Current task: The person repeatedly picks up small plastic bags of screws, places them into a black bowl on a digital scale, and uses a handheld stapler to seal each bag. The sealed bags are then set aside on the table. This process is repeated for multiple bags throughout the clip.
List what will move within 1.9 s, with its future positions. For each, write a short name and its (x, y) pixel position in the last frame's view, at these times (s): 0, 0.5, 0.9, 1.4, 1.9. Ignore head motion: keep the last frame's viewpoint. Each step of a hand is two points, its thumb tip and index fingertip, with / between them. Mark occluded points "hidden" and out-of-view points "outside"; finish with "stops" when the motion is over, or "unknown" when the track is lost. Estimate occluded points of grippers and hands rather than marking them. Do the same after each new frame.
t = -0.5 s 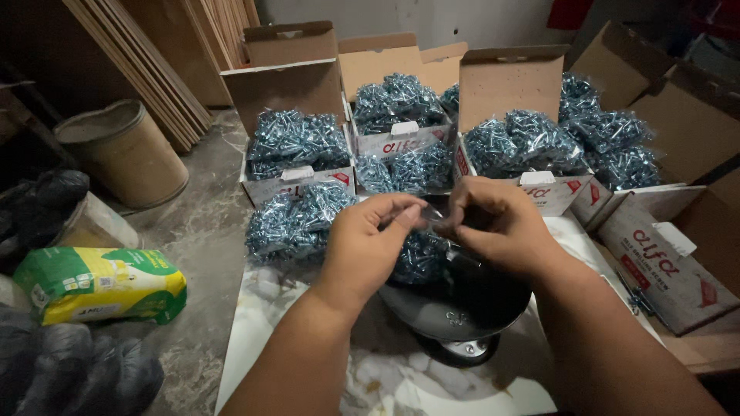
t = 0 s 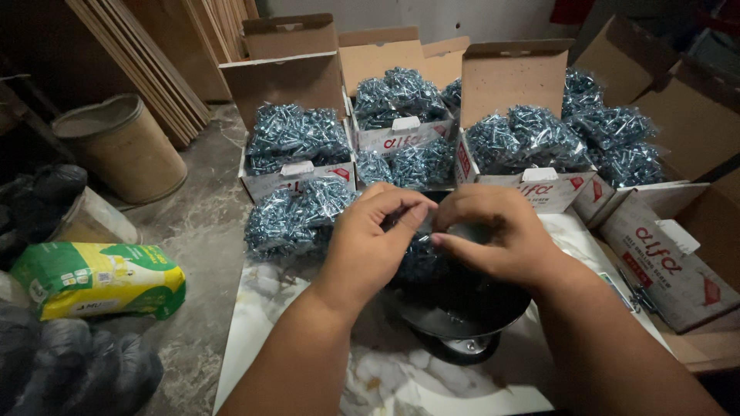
left hand: (424, 203)/(431, 205) (410, 217)/(408, 216) (424, 232)/(425, 231) (420, 230)/(427, 225) (411, 224)/(429, 226)
right hand: (434, 240)/(432, 236) (443, 237)/(429, 222) (436, 234)/(433, 222) (435, 236)/(438, 226) (448, 232)/(436, 235)

